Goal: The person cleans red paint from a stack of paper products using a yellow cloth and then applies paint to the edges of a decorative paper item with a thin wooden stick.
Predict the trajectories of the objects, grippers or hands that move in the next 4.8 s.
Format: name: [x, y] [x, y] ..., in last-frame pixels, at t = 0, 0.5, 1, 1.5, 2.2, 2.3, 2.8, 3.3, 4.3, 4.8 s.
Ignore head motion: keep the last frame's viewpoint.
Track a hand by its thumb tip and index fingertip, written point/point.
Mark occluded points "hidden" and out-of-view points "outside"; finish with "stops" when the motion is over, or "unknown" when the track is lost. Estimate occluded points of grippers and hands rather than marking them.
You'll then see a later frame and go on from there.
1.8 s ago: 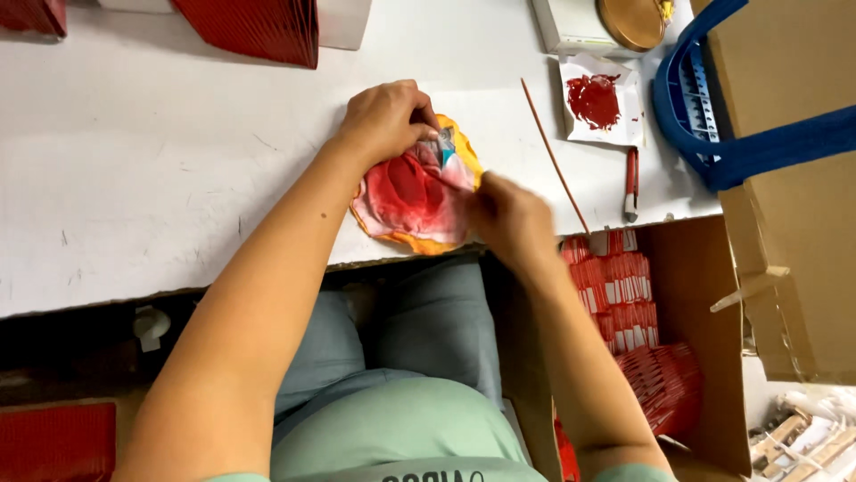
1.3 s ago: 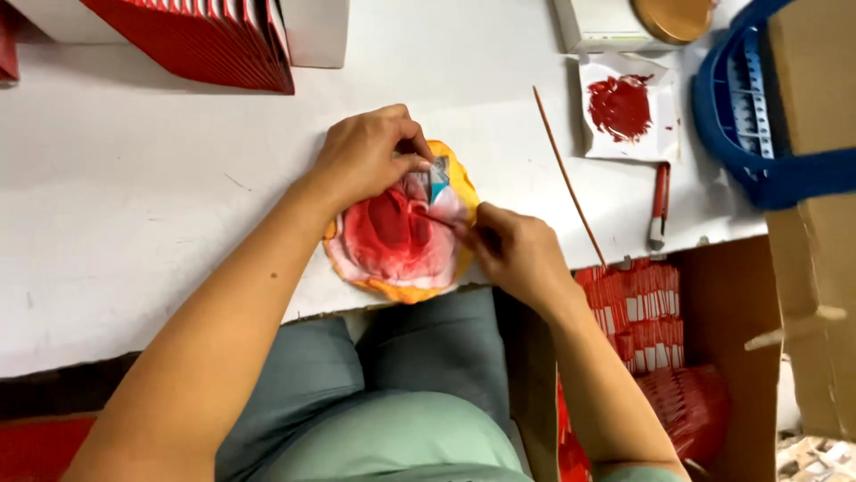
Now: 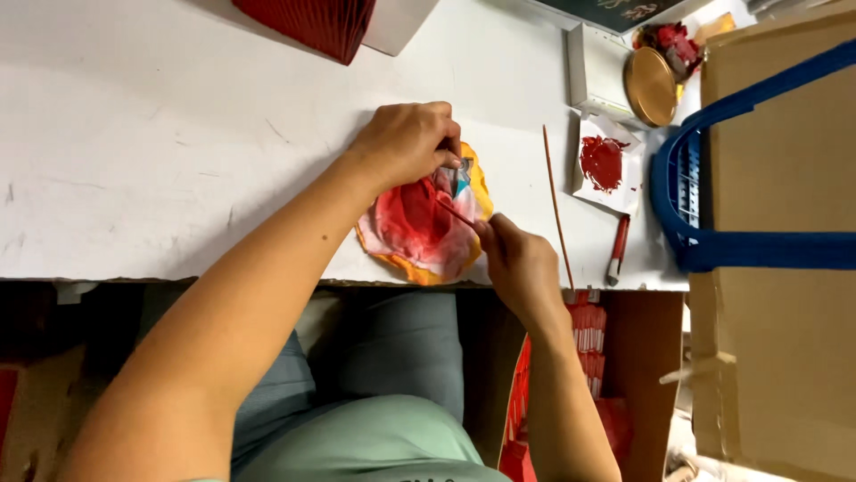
yellow cloth stained with red paint: [425, 218] [430, 206] [424, 215] [419, 218] [429, 205] [428, 206] [423, 213] [424, 213] [452, 220] [452, 220]
red-tipped wooden stick: [471, 224] [457, 226] [447, 266] [471, 254] [484, 250] [479, 261] [486, 237] [532, 231] [538, 212] [574, 232]
stack of flat red and white cartons: [310, 24] [310, 24] [310, 24] [310, 24] [310, 24] [310, 24] [310, 24] [310, 24] outside [228, 171]
left hand: [456, 163]/[449, 155] [457, 149]/[448, 140] [453, 151]/[443, 141] [448, 148]/[439, 145] [408, 277]/[432, 157] [407, 277]/[435, 159] [404, 276]/[432, 159] [409, 278]/[433, 165] [346, 35]/outside [177, 240]/[94, 112]
right hand: [477, 229]/[488, 242] [472, 224]/[485, 242] [457, 263]/[467, 267] [462, 244]/[471, 250] [471, 236]/[481, 244] [463, 250]/[476, 254] [475, 222]/[488, 231] [522, 220]/[528, 211] [531, 222]/[541, 215] [429, 233]/[478, 175]

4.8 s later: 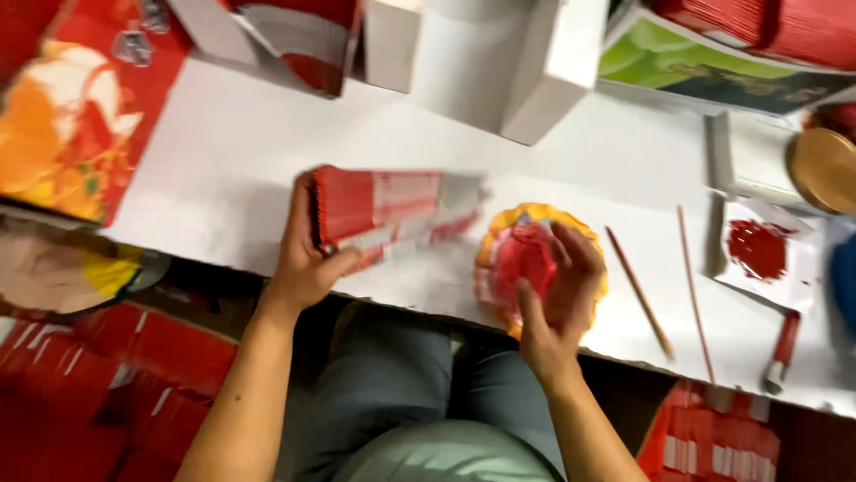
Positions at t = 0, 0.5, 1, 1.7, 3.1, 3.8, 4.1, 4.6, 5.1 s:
yellow cloth stained with red paint: [532, 265] [532, 265] [532, 265] [604, 282] [598, 257] [543, 253] [546, 222] [527, 212] [523, 249]
stack of flat red and white cartons: [391, 214] [401, 240] [387, 250] [465, 282] [486, 342] [492, 359] [498, 360] [499, 348] [499, 351]
left hand: [354, 252]/[333, 174] [388, 283]/[350, 194] [377, 281]/[377, 208] [437, 299]/[470, 223] [448, 331]/[527, 298] [457, 343]/[513, 322] [467, 339]/[529, 315] [464, 337]/[556, 305] [462, 341]/[549, 321]
right hand: [524, 277]/[568, 233] [511, 246]/[498, 223] [599, 304]/[614, 293] [641, 294]/[633, 260] [592, 273]/[583, 235] [550, 269]/[527, 255] [533, 257]/[515, 240] [520, 259]/[509, 238] [513, 261]/[492, 236]

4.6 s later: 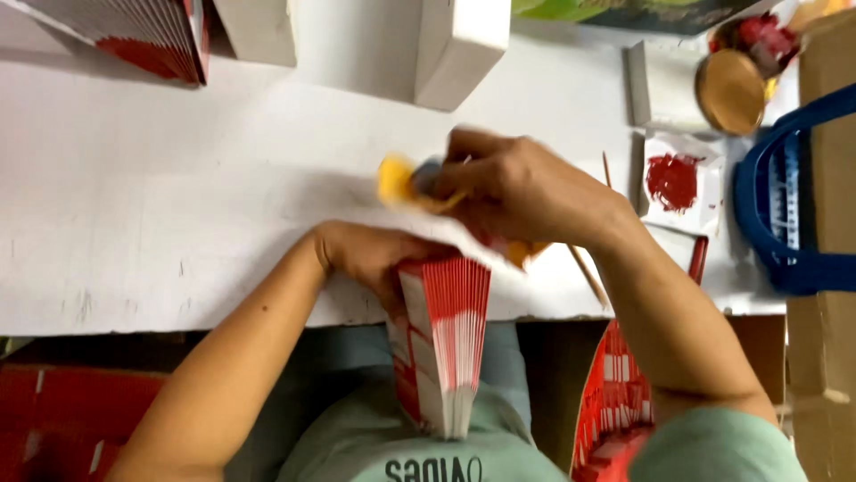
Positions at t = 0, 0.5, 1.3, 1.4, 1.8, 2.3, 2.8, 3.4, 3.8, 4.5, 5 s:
yellow cloth stained with red paint: [441, 204] [443, 254] [585, 231] [596, 239] [519, 330] [558, 266] [530, 243] [510, 257] [510, 257] [510, 257] [518, 230]
stack of flat red and white cartons: [441, 337] [443, 337] [448, 315] [456, 288] [459, 302] [457, 293] [461, 305] [369, 271] [368, 277] [365, 334] [344, 342]
left hand: [401, 337]/[495, 280] [402, 332]/[489, 301] [408, 355]/[459, 262] [433, 367]/[468, 249] [418, 296]/[439, 230] [407, 303]/[437, 244] [422, 304]/[446, 246] [355, 316]/[322, 221] [345, 297]/[320, 222] [372, 418]/[295, 283] [358, 373]/[301, 308]
right hand: [447, 239]/[431, 218] [440, 245]/[409, 221] [608, 215]/[582, 176] [611, 220]/[577, 194] [513, 326]/[539, 286] [531, 276]/[537, 254] [513, 241]/[519, 215] [526, 246]/[559, 203] [428, 329]/[438, 239] [382, 358]/[398, 274] [570, 250]/[571, 238]

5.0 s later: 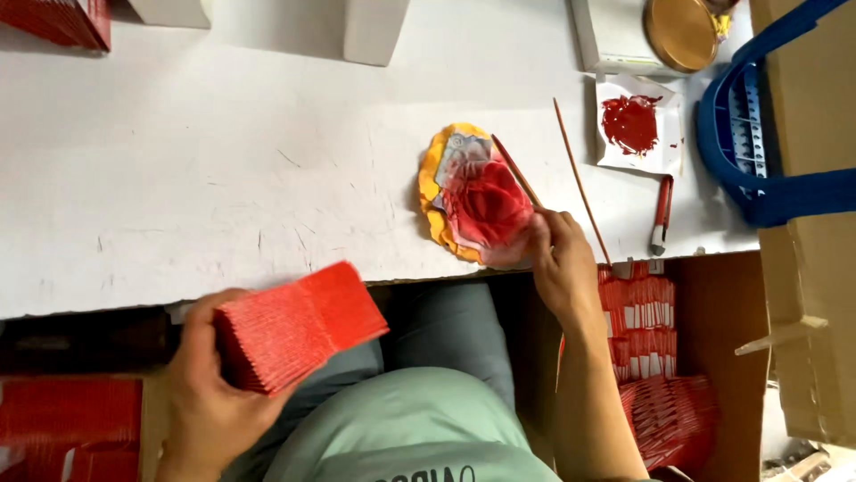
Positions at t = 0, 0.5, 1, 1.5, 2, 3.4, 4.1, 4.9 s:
yellow cloth stained with red paint: [477, 197] [306, 313] [307, 307] [269, 307] [283, 320] [404, 212] [379, 203] [427, 195]
stack of flat red and white cartons: [297, 328] [292, 357] [289, 367] [289, 384] [306, 388] [343, 233] [349, 246] [352, 239]
left hand: [316, 358]/[246, 296] [323, 369]/[271, 326] [309, 377]/[275, 332] [306, 381]/[276, 338] [310, 400]/[280, 347] [338, 251]/[343, 198] [334, 275]/[340, 211] [326, 259]/[343, 202]
right hand: [536, 213]/[538, 201] [374, 371]/[365, 352] [362, 366]/[328, 363] [334, 361]/[289, 366] [360, 349]/[320, 351] [441, 268]/[418, 244] [416, 263]/[389, 242] [441, 197]/[406, 187]

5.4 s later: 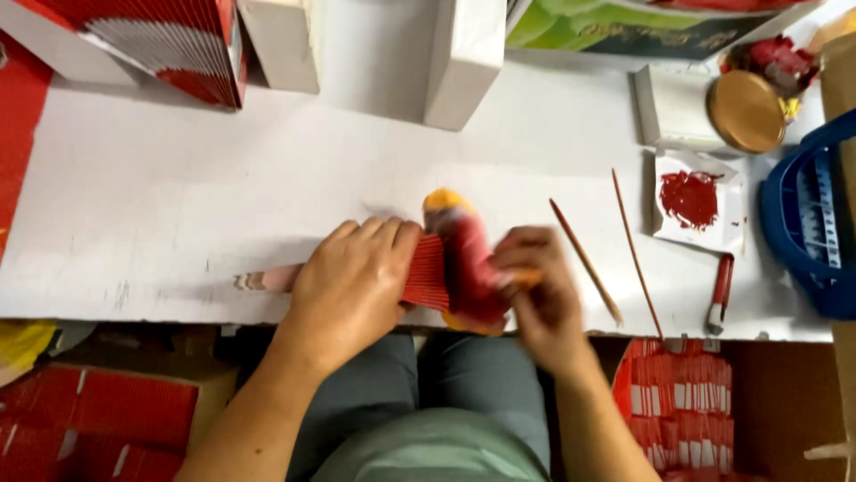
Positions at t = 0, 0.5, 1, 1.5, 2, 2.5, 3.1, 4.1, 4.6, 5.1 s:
yellow cloth stained with red paint: [468, 262] [454, 271] [450, 277] [453, 239] [437, 225] [453, 267] [472, 273] [465, 262] stops
stack of flat red and white cartons: [415, 272] [411, 267] [416, 270] [416, 274] [414, 282] [406, 273] [405, 278] [324, 299] [324, 303] [312, 263]
left hand: [397, 290]/[410, 247] [396, 289]/[411, 240] [388, 287]/[410, 236] [401, 299]/[407, 251] [393, 298]/[409, 252] [392, 297]/[403, 252] [381, 298]/[404, 247] [335, 323]/[296, 258] [340, 329]/[302, 272] [351, 317]/[339, 292]
right hand: [505, 262]/[502, 251] [469, 287]/[467, 279] [471, 298]/[459, 286] [490, 267]/[488, 256] [478, 263]/[453, 248] [474, 318]/[453, 297] [502, 272]/[503, 261] [498, 272]/[508, 247] [496, 271]/[503, 247] [491, 272]/[498, 247]

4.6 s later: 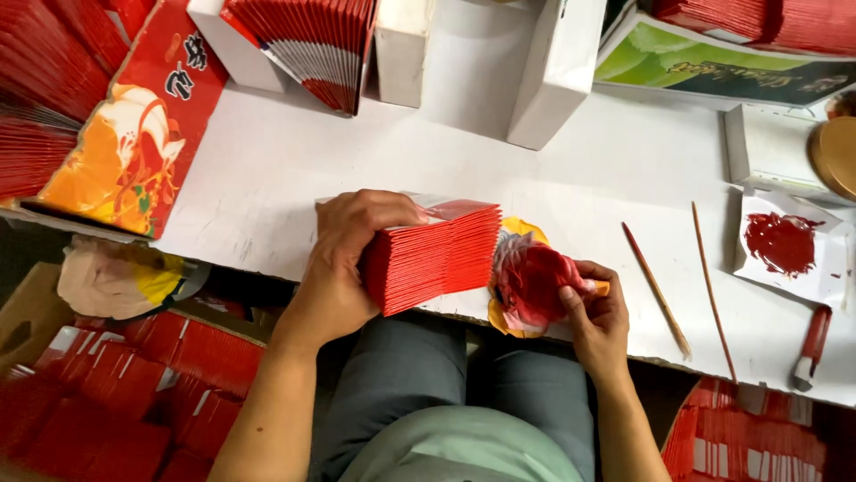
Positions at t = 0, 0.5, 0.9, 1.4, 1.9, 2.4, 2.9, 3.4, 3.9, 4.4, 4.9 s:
yellow cloth stained with red paint: [535, 278] [530, 278] [514, 203] stops
stack of flat red and white cartons: [428, 254] [421, 226] [458, 267] [444, 210] [470, 215] [462, 242] outside outside outside outside outside
left hand: [432, 284]/[421, 221] [440, 281]/[440, 250] [452, 314]/[444, 263] [450, 263]/[356, 161] [472, 282]/[378, 192] [456, 314]/[409, 204] [428, 90]/[369, 38] [510, 2]/outside [504, 19]/outside [513, 53]/[485, 0] [411, 279]/[421, 220]
right hand: [566, 287]/[577, 267] [561, 287]/[571, 266] [553, 298]/[630, 238] [474, 288]/[468, 230] [501, 261]/[499, 226] [481, 283]/[524, 195] [461, 35]/outside outside outside [536, 3]/outside [512, 50]/outside

